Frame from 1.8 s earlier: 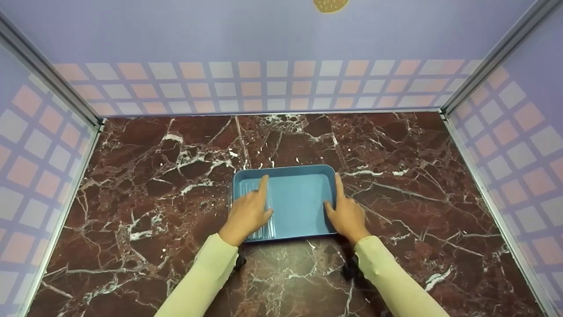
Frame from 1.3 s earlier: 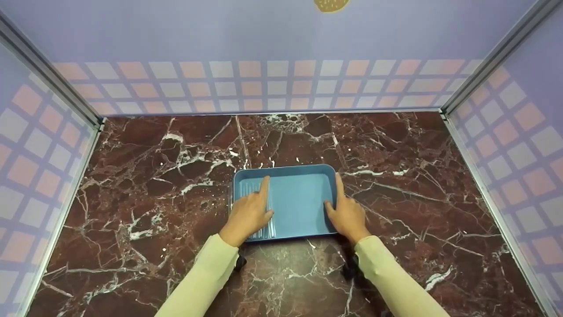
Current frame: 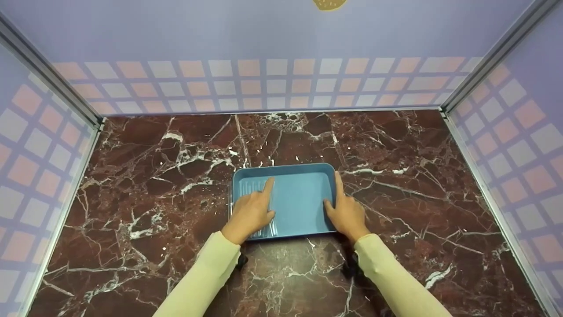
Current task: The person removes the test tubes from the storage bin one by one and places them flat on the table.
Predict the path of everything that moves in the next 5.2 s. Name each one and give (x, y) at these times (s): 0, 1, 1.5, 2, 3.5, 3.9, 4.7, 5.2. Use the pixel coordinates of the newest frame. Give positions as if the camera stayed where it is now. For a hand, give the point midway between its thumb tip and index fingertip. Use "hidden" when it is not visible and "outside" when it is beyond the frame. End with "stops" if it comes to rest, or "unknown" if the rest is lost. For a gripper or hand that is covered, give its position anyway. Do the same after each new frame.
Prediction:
clear test tube: (270, 205) (267, 204) (265, 203) (262, 203) (249, 204) (243, 203) (238, 204) (235, 205)
left hand: (270, 191) (266, 187) (264, 186) (261, 185) (247, 185) (241, 187) (235, 188) (234, 189)

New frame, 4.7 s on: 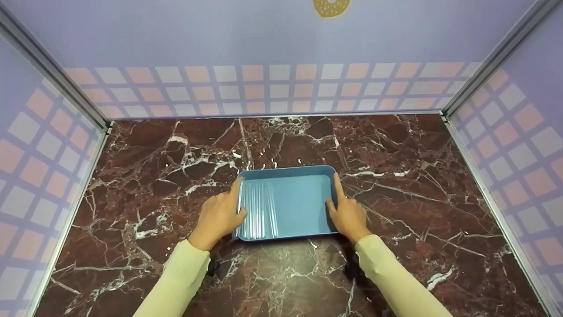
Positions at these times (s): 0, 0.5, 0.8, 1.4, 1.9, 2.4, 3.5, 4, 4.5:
clear test tube: (241, 205) (239, 205) (238, 206) (236, 207) (235, 208) (232, 209) stops

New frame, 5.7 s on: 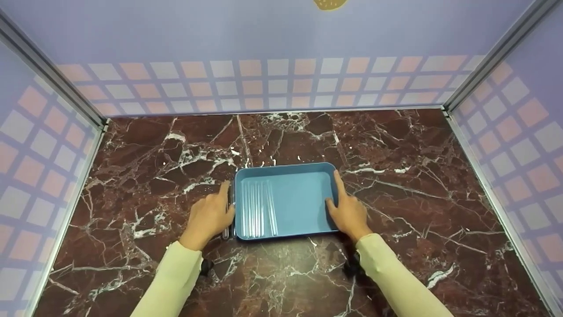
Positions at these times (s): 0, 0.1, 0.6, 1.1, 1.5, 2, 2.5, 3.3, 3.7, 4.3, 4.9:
left hand: (228, 190) (228, 189) (231, 189) (236, 191) (239, 191) (244, 192) (246, 193) (248, 195) (249, 197) (249, 201) (248, 205)

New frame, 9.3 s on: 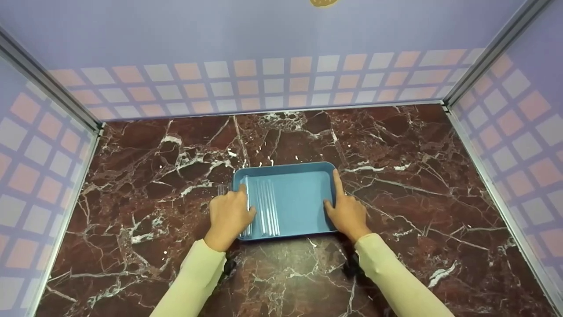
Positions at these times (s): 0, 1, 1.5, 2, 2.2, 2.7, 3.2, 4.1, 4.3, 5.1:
clear test tube: (248, 205) (245, 206) (246, 206) (245, 207) (243, 207) (241, 206) (240, 206) (233, 207) stops
left hand: (245, 193) (243, 195) (244, 194) (242, 194) (241, 195) (238, 197) (237, 197) (232, 198) (231, 198) (227, 198)

